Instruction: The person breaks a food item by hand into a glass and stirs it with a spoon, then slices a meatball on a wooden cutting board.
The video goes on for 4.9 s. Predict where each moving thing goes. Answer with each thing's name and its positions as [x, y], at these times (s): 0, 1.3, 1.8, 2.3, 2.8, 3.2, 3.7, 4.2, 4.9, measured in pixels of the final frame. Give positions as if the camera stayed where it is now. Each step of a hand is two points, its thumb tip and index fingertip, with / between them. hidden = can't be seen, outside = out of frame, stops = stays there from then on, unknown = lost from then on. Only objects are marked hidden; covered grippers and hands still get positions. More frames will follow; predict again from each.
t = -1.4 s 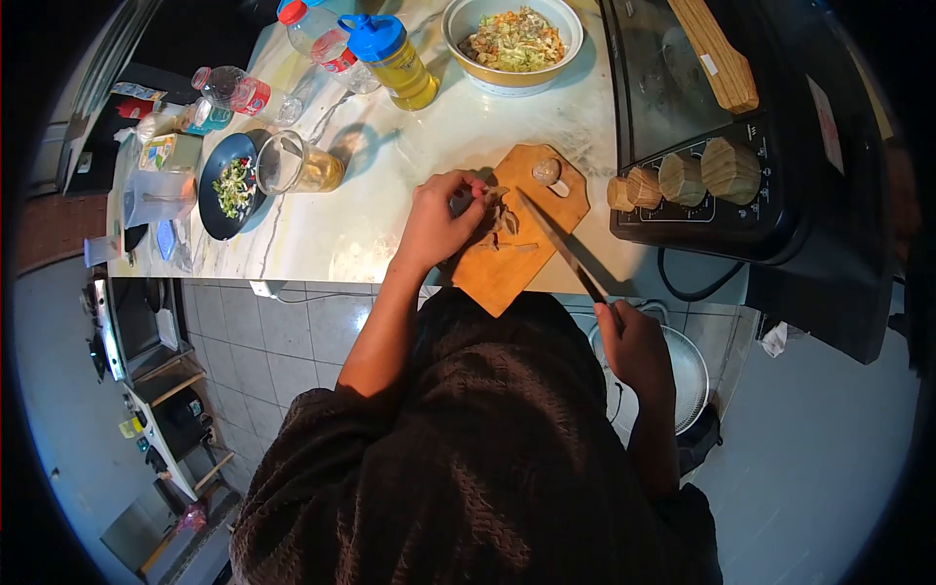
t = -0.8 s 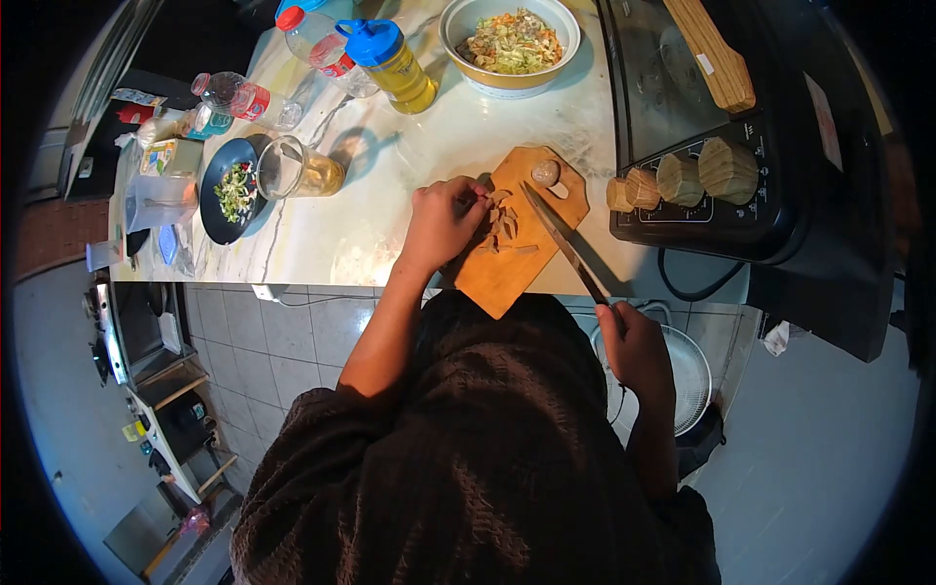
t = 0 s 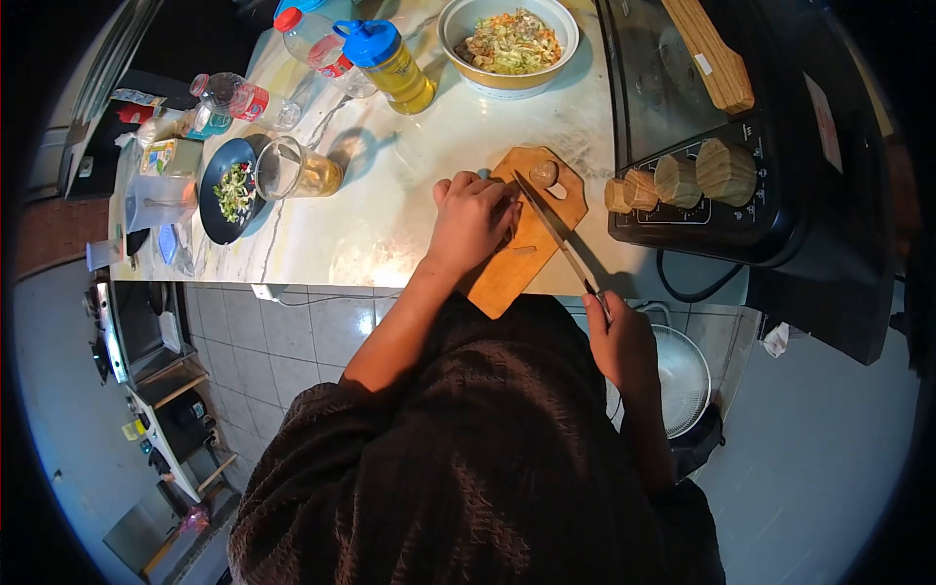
sliced meatball pieces: [513, 195] [506, 192] [505, 192] [506, 191] [488, 213] [487, 218] [486, 223] [524, 201] [516, 202]
left hand: [513, 208]/[511, 197] [506, 205]/[497, 191] [507, 205]/[498, 192] [499, 202]/[496, 186] [470, 219]/[472, 205] [476, 230]/[476, 213] [473, 235]/[469, 222] [514, 214]/[515, 206] [516, 216]/[508, 198]
right hand: [591, 296]/[601, 313] [584, 293]/[596, 308] [578, 292]/[590, 306] [598, 314]/[605, 331] [606, 298]/[618, 316] [597, 308]/[611, 329] [592, 308]/[605, 325] [605, 303]/[612, 321] [584, 309]/[595, 326]

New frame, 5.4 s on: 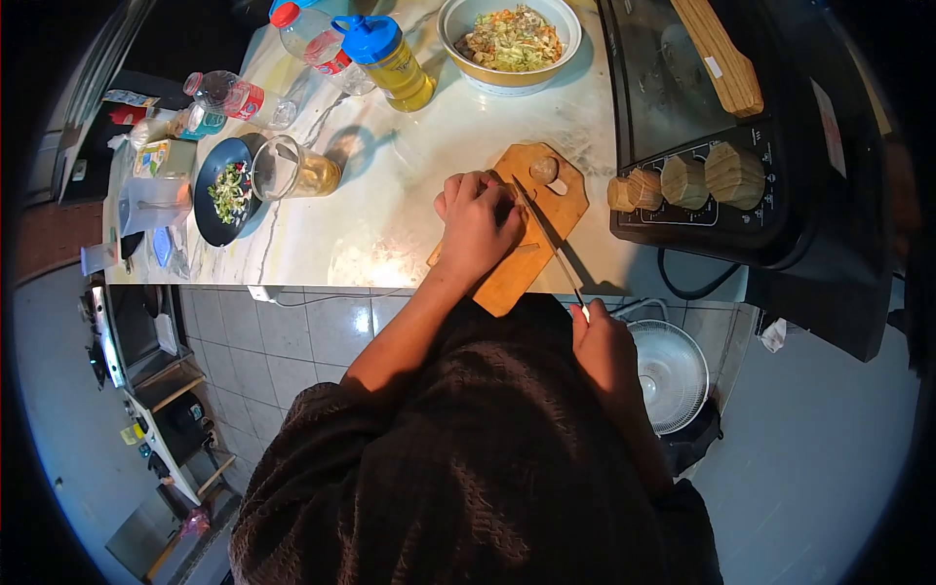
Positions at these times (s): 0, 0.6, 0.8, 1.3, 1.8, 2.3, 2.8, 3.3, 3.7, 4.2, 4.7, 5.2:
kitchen knife: [554, 246] [568, 253] [577, 252] [560, 256] [561, 255] [555, 256] [559, 257] [568, 247] [558, 242] [557, 242] [552, 241] [577, 243]
sliced meatball pieces: [513, 197] [496, 211] [493, 216] [496, 222] [505, 223] [504, 221] [502, 204] [520, 193] [516, 194] [513, 195] [514, 195] [497, 207]
left hand: [515, 215]/[508, 201] [480, 217]/[476, 201] [469, 229]/[468, 213] [480, 235]/[483, 218] [492, 239]/[498, 225] [492, 236]/[494, 225] [487, 206]/[486, 200] [515, 197]/[512, 188] [513, 206]/[505, 193] [511, 206]/[503, 193] [509, 203]/[502, 191] [483, 211]/[480, 195]
right hand: [573, 307]/[588, 319] [597, 320]/[603, 339] [603, 318]/[612, 335] [594, 318]/[603, 336] [591, 318]/[602, 336] [584, 312]/[597, 328] [590, 318]/[601, 336] [592, 307]/[602, 326] [581, 303]/[593, 316] [577, 302]/[589, 315] [569, 300]/[586, 311] [600, 312]/[610, 328]

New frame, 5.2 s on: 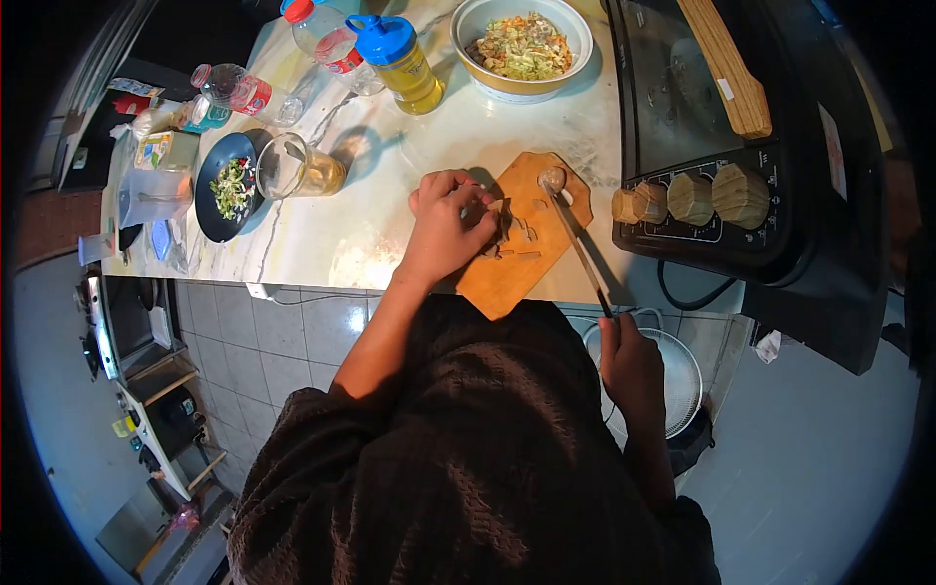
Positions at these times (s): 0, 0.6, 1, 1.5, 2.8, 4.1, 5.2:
kitchen knife: [581, 253] [565, 259] [561, 257] [559, 261] [557, 266] [563, 255] [570, 266]
sliced meatball pieces: [503, 215] [496, 227] [506, 226] [510, 224] [502, 223] [521, 206] [521, 206]
left hand: [489, 218]/[486, 202] [473, 240]/[481, 222] [497, 240]/[499, 219] [504, 227]/[501, 219] [495, 224]/[486, 219] [517, 216]/[510, 199] [511, 213]/[506, 201]

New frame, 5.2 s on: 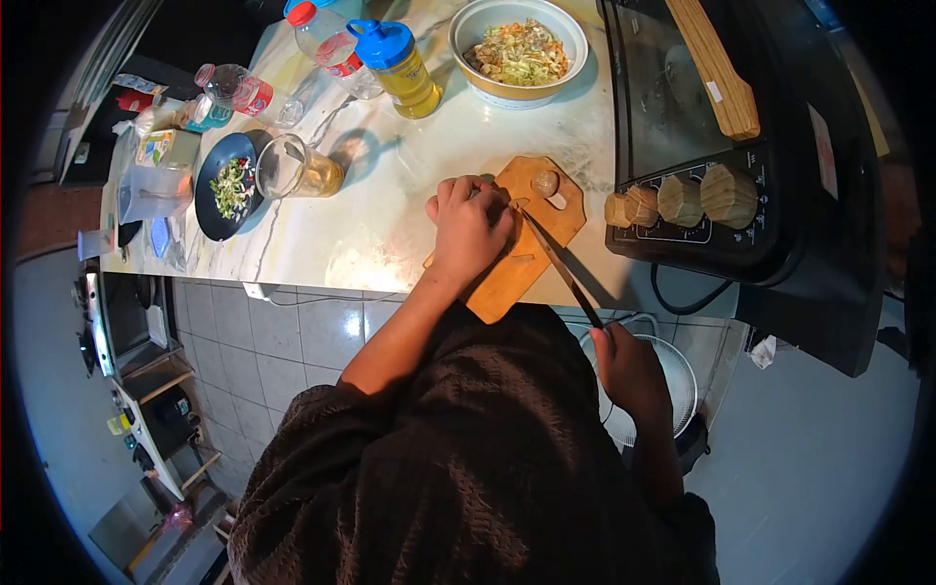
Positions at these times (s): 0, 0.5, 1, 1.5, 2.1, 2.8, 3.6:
kitchen knife: [563, 269] [541, 255] [540, 252] [552, 245] [555, 239] [555, 246] [549, 246]
sliced meatball pieces: [515, 209] [498, 231] [490, 234] [484, 231] [486, 218] [507, 206] [505, 205]
left hand: [505, 216]/[501, 204] [481, 234]/[477, 219] [460, 244]/[460, 229] [459, 233]/[465, 221] [476, 212]/[476, 201] [505, 208]/[499, 204] [503, 209]/[499, 206]
right hand: [595, 332]/[607, 345] [575, 306]/[589, 316] [575, 307]/[590, 316] [588, 300]/[598, 315] [588, 296]/[598, 313] [582, 299]/[591, 313] [568, 301]/[582, 311]

